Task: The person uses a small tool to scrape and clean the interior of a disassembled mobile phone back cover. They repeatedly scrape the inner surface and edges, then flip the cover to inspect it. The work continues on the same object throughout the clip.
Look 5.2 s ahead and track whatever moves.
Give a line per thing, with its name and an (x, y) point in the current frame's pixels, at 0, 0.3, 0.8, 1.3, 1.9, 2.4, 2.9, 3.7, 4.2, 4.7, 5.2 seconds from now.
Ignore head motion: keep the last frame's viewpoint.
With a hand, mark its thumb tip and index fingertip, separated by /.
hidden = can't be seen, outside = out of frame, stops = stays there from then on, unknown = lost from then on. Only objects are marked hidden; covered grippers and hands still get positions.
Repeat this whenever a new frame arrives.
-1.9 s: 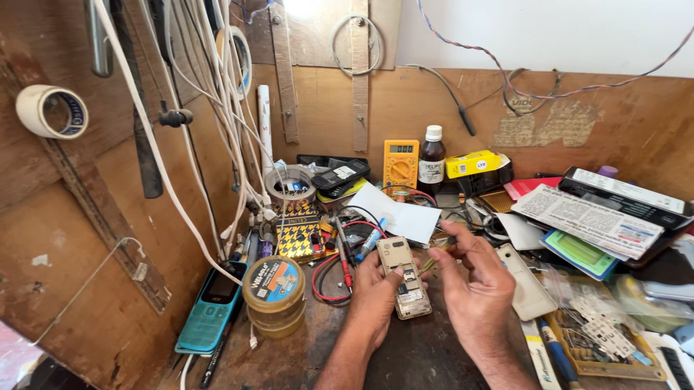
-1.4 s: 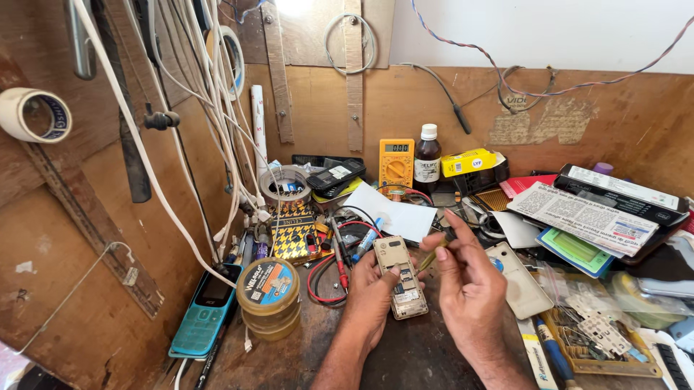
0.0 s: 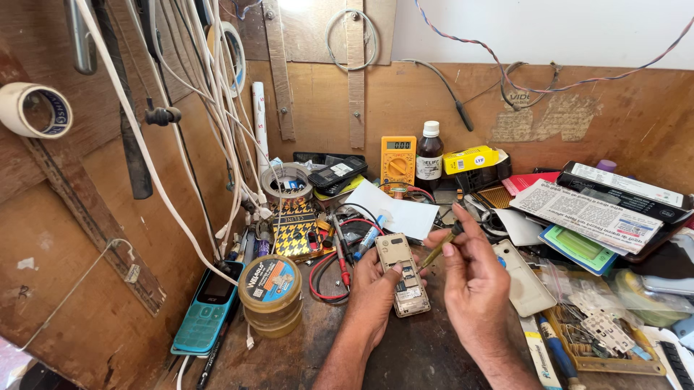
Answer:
gold keypad phone with open back: (402, 275) (401, 275) (402, 276) (403, 275) (399, 269) (397, 255) (421, 254) (391, 253) (397, 262) stops
small brass screwdriver with black cap: (437, 249) (439, 250) (438, 247) (438, 248) (452, 246) (458, 246) (472, 245) (465, 246) (461, 235) (442, 238) (435, 237)
left hand: (400, 264)/(404, 248) (400, 264)/(403, 248) (401, 264)/(404, 247) (400, 264)/(404, 246) (395, 259)/(401, 244) (396, 253)/(392, 229) (400, 265)/(410, 249) (393, 253)/(384, 233) (397, 257)/(393, 242) stops
right hand: (443, 249)/(452, 212) (446, 246)/(456, 209) (436, 250)/(451, 215) (435, 253)/(453, 208) (450, 255)/(466, 216) (451, 254)/(476, 218) (470, 249)/(498, 218) (455, 260)/(467, 242) (447, 240)/(491, 204) (432, 242)/(465, 205) (427, 246)/(447, 204)

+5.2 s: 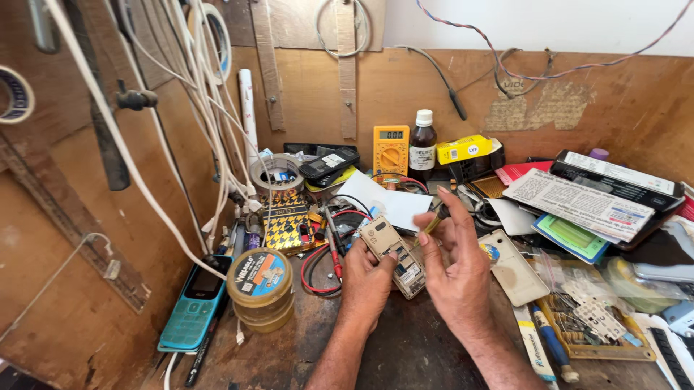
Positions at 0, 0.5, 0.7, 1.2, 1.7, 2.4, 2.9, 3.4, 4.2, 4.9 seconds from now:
gold keypad phone with open back: (394, 257) (395, 257) (397, 258) (396, 257) (396, 256) (379, 247) (395, 250) (404, 247) (386, 238) (382, 237)
small brass screwdriver with black cap: (429, 227) (427, 227) (431, 228) (431, 225) (439, 225) (463, 228) (471, 227) (493, 226) (438, 236) (409, 243)
left hand: (396, 253)/(391, 234) (396, 254)/(391, 236) (397, 254)/(391, 235) (397, 253)/(392, 236) (397, 253)/(391, 237) (374, 244)/(374, 230) (419, 250)/(397, 234) (430, 252)/(411, 235) (364, 227)/(382, 213) (364, 228)/(380, 212)
right hand: (421, 237)/(442, 193) (417, 233)/(437, 198) (434, 230)/(447, 193) (427, 233)/(445, 196) (436, 231)/(460, 186) (459, 234)/(491, 199) (464, 230)/(504, 200) (483, 227)/(531, 203) (430, 242)/(462, 202) (403, 255)/(422, 215)

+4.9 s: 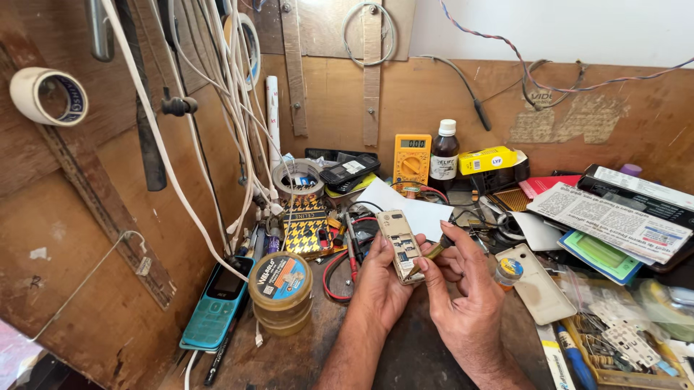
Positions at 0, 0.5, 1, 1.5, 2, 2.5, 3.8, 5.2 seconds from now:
right hand: (424, 265)/(445, 226) (418, 269)/(428, 230) (419, 269)/(429, 225) (415, 271)/(424, 231) (413, 270)/(423, 231) (424, 260)/(434, 222) (421, 245)/(430, 205) (428, 248)/(435, 212)

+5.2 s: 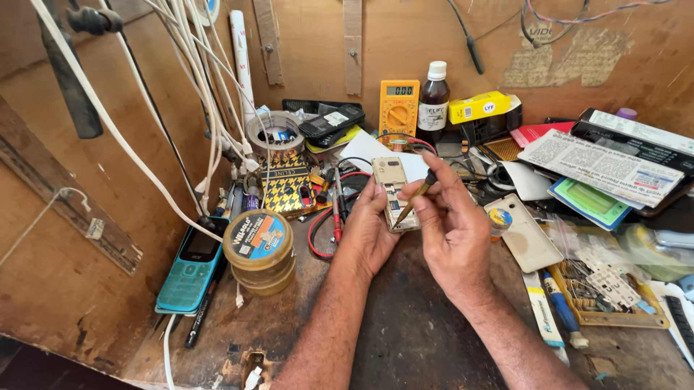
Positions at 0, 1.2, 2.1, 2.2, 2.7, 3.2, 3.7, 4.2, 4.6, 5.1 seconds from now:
gold keypad phone with open back: (396, 194) (396, 195) (434, 180) (420, 176) (390, 190) (390, 195) (389, 196) (389, 197) (390, 201) (392, 202)
small brass screwdriver with black cap: (415, 197) (423, 195) (499, 186) (498, 184) (479, 187) (463, 187) (449, 193) (443, 198) stops
left hand: (378, 184)/(392, 164) (379, 183)/(393, 162) (450, 209)/(423, 168) (438, 203)/(415, 171) (382, 184)/(393, 172) (379, 186)/(392, 175) (378, 187)/(391, 177) (379, 187)/(393, 179) (379, 189)/(394, 184) (381, 189)/(398, 183)
right hand: (416, 202)/(424, 161) (416, 202)/(435, 155) (498, 180)/(539, 149) (496, 181)/(535, 149) (478, 183)/(485, 161) (464, 189)/(496, 153) (449, 196)/(469, 157) (437, 202)/(456, 168) (429, 206)/(441, 163) (437, 202)/(448, 163)

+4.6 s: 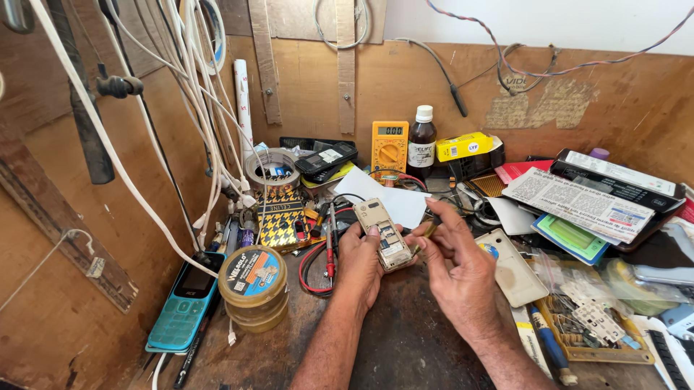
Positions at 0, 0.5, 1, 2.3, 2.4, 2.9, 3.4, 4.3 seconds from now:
small brass screwdriver with black cap: (425, 237) (430, 237) (435, 234) (436, 234) (436, 237) (435, 230) (437, 234) (440, 229)
right hand: (418, 241)/(429, 201) (426, 237)/(435, 201) (426, 236)/(438, 200) (428, 234)/(441, 200) (438, 232)/(447, 198) (438, 234)/(448, 193) (431, 231)/(444, 196) (446, 234)/(458, 188)

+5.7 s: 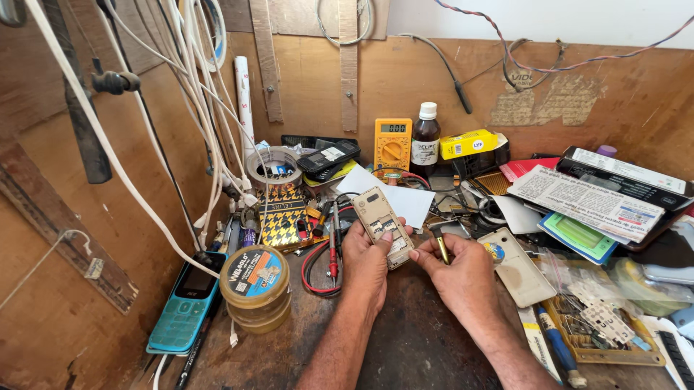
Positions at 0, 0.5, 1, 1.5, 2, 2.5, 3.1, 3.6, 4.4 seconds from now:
gold keypad phone with open back: (383, 226) (393, 226) (390, 230) (395, 232) (398, 233) (400, 233) stops
small brass screwdriver with black cap: (442, 248) (441, 251) (446, 246) (440, 250) (457, 258) (455, 259) (455, 256) (452, 247) (443, 235)
left hand: (390, 233)/(388, 211) (398, 235)/(396, 217) (371, 215)/(385, 198) (401, 224)/(374, 200) (404, 225)/(378, 198) (410, 227)/(382, 193) (407, 225)/(386, 194) (398, 218)/(387, 193) (421, 265)/(383, 198)
right hand: (413, 255)/(420, 258) (418, 257)/(428, 262) (430, 243)/(434, 247) (418, 252)/(414, 247) (422, 263)/(424, 256) (421, 259)/(422, 260) (421, 263)/(420, 263) (417, 253)/(421, 260) (417, 246)/(425, 256)

